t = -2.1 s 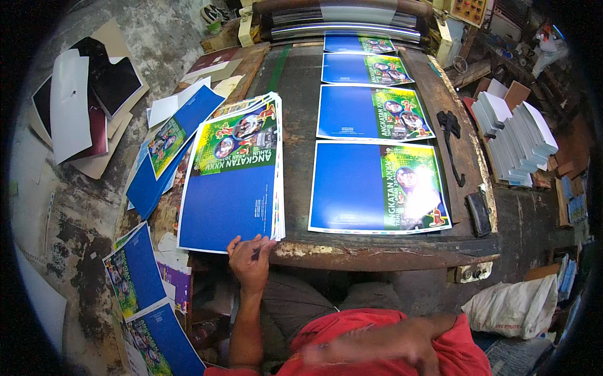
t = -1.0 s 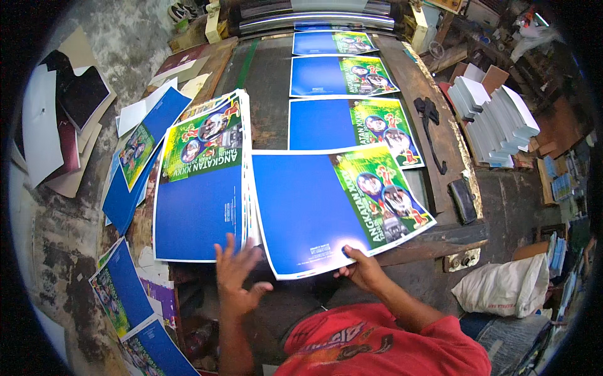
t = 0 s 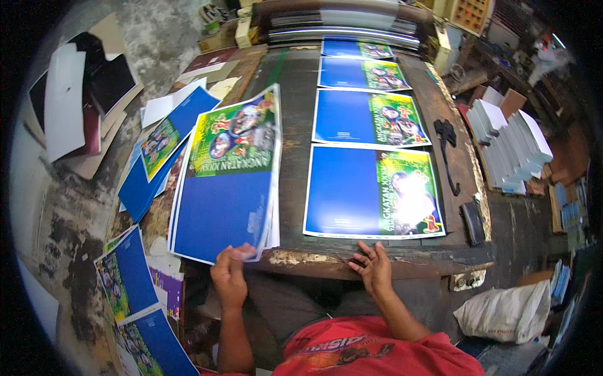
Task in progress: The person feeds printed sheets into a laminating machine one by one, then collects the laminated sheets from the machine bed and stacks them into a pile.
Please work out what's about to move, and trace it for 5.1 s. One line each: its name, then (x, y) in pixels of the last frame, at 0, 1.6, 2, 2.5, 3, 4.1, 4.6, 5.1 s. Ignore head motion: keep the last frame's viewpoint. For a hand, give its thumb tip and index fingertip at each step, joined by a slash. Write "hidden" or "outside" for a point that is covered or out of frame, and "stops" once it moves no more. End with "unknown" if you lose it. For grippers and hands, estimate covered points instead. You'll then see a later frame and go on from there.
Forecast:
blue and green printed sheet: (374, 191) (379, 133) (406, 130) stops
blue and green printed sheet: (229, 179) (382, 211) (392, 194) (427, 202) stops
blue and green printed sheet: hidden (249, 198) (249, 198) (249, 198) (320, 225) (400, 226) (422, 261) (422, 261)
blue and green printed sheet: hidden hidden hidden hidden (247, 234) (273, 250) (401, 284) (404, 283)
left hand: (235, 252)/(246, 252) (328, 114)/(306, 127) (350, 144)/(338, 137) (314, 303)/(291, 276) (315, 314)/(325, 306) (274, 292)/(281, 286) (320, 299)/(309, 281) (275, 295)/(281, 287)
right hand: (379, 243)/(371, 238) (361, 275)/(341, 279) (380, 242)/(373, 236) (462, 326)/(422, 311) (363, 285)/(350, 282) (386, 245)/(372, 244) (382, 300)/(373, 303) (395, 293)/(376, 297)

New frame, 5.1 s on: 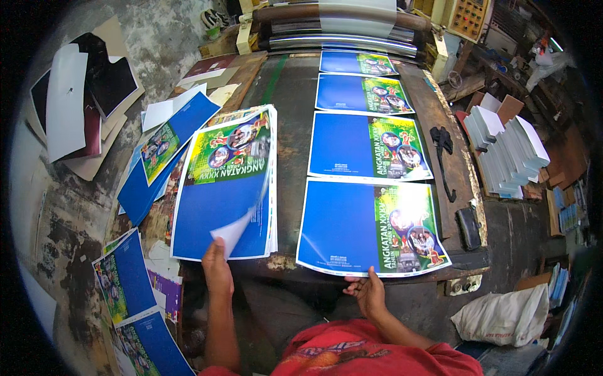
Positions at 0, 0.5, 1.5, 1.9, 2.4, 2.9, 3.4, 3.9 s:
blue and green printed sheet: (369, 227) (357, 182) stops
blue and green printed sheet: (223, 185) (341, 236) (365, 261) (367, 233) (374, 200) (372, 91) stops
blue and green printed sheet: hidden (230, 190) (230, 190) (230, 190) (230, 190) (232, 188) (233, 188) (310, 192)
left hand: (223, 239)/(233, 236) (308, 309)/(311, 302) outside outside/(407, 361) (284, 264)/(264, 226) (257, 240)/(258, 230) (272, 246)/(265, 231) (292, 277)/(304, 264)
right hand: (375, 267)/(353, 273) (376, 271)/(369, 271) (378, 297)/(368, 301) (390, 263)/(374, 268) (388, 229)/(372, 233) (367, 219)/(343, 213) outside/(302, 350) (338, 239)/(329, 242)

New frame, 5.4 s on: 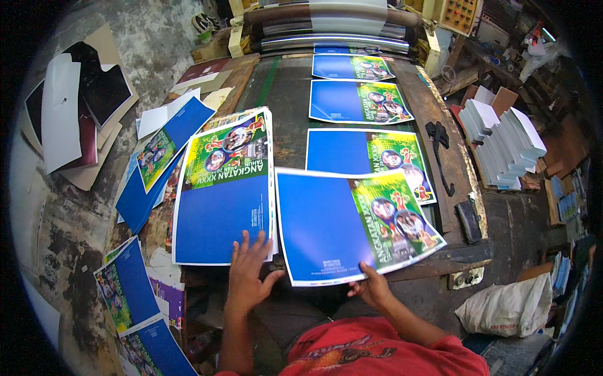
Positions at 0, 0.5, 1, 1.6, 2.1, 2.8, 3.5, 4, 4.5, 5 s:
blue and green printed sheet: (356, 224) (373, 236) (371, 199) (361, 157) stops
blue and green printed sheet: (223, 188) (223, 188) (226, 188) (226, 185) (225, 189) (212, 212) (341, 206) (380, 184) (389, 166) (372, 88)
blue and green printed sheet: hidden hidden hidden hidden hidden hidden (198, 227) (198, 227) (248, 197) (377, 224)
left hand: (281, 271)/(270, 242) (268, 263)/(259, 243) (255, 249)/(255, 241) (259, 250)/(257, 242) (260, 252)/(258, 242) (246, 241)/(248, 233) (277, 271)/(266, 249) (291, 251)/(286, 238) (250, 258)/(255, 250) (296, 280)/(275, 243)
right hand: (364, 262)/(353, 269) (374, 273)/(356, 281) (380, 233)/(361, 239) (357, 246)/(324, 233) outside/(247, 370) (323, 291)/(311, 278) (354, 240)/(349, 246) (378, 211)/(369, 212) (374, 193)/(362, 196) (366, 260)/(356, 265)

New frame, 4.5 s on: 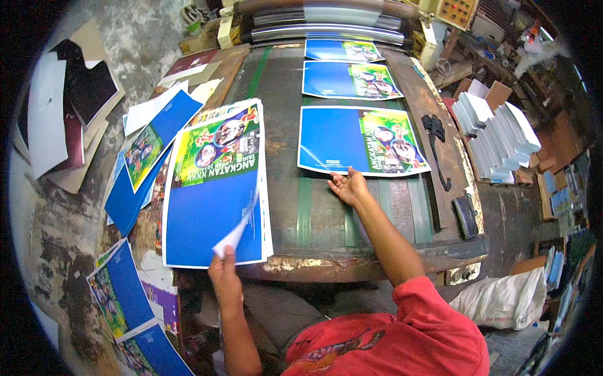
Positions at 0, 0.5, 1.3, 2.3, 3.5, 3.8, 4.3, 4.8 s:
blue and green printed sheet: (360, 140) (335, 63) (335, 63) (335, 63) (335, 63) (335, 63) hidden hidden
blue and green printed sheet: (215, 186) (350, 199) (363, 152) (326, 109) stops
blue and green printed sheet: hidden (213, 187) (216, 184) (366, 202) (344, 162) stops
blue and green printed sheet: hidden hidden hidden (213, 187) (347, 245) (358, 250) (356, 213) (356, 213)
blue and green printed sheet: hidden hidden hidden hidden (206, 203) (209, 223) (351, 232) (361, 245)
large sheet with two blue and green prints: (137, 327) (137, 327) (137, 327) (137, 327) (137, 327) (137, 327) (137, 327) (136, 343)
left hand: (227, 249)/(231, 240) (277, 265)/(250, 230) (253, 253)/(249, 240) (270, 265)/(251, 236) (260, 257)/(255, 240) (230, 252)/(249, 251) (295, 335)/(290, 309) (176, 315)/(151, 316)
right hand: (347, 169)/(336, 173) (346, 236)/(336, 243) (360, 180)/(342, 188) (351, 236)/(337, 243) (379, 274)/(359, 283) (395, 262)/(379, 259) (395, 259)/(385, 257) (388, 272)/(384, 263)

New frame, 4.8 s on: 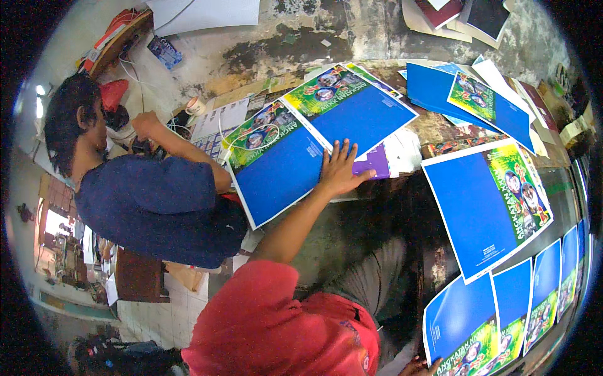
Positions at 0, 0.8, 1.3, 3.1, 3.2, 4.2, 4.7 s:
blue and green printed sheet: (462, 329) (461, 336) (476, 346) (519, 324) stops
blue and green printed sheet: (487, 204) (487, 204) (487, 204) (475, 302) (476, 307) (486, 327) (486, 327)
blue and green printed sheet: hidden hidden hidden (471, 228) (471, 228) (447, 337) (419, 346)
large sheet with two blue and green prints: (309, 128) (321, 116) (319, 109) (346, 121) stops
left hand: (372, 174)/(351, 143) (348, 140)/(350, 132) (373, 136)/(357, 115) (407, 301)/(432, 282) (408, 298)/(437, 275) (395, 301)/(427, 286) (406, 285)/(416, 277)
right hand: (437, 358)/(439, 353) (436, 363)/(432, 356) (439, 350)/(433, 342) (449, 320)/(441, 316) (447, 322)/(440, 319) (413, 342)/(408, 337) (397, 357)/(398, 346)

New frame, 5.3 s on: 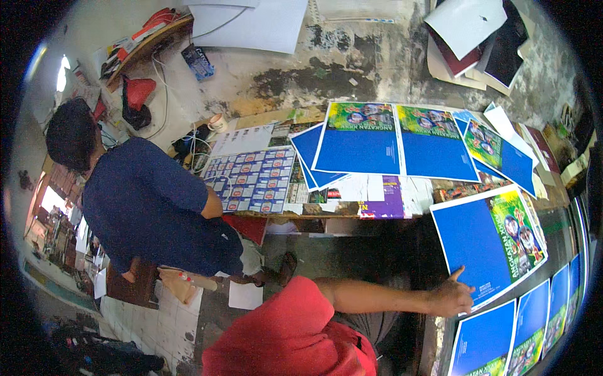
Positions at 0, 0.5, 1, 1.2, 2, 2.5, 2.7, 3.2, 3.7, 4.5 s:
blue and green printed sheet: (488, 243) (484, 243) (489, 339) (464, 373) (513, 359) stops
blue and green printed sheet: hidden hidden (502, 246) (502, 246) (513, 268) outside outside outside outside (476, 369)
blue and green printed sheet: hidden hidden hidden hidden hidden (501, 254) (502, 256) (490, 266) (466, 268) (469, 282)
left hand: (465, 312)/(462, 311) (475, 285)/(472, 287) (438, 336)/(445, 330) (448, 321)/(465, 304) (461, 288)/(456, 290) (446, 314)/(464, 296) (457, 296)/(461, 289) (449, 298)/(454, 281) (418, 303)/(426, 292) (422, 305)/(423, 303)
right hand: outside outside (447, 372)/(445, 363) outside/(421, 369) outside outside outside outside (424, 361)/(444, 361) outside

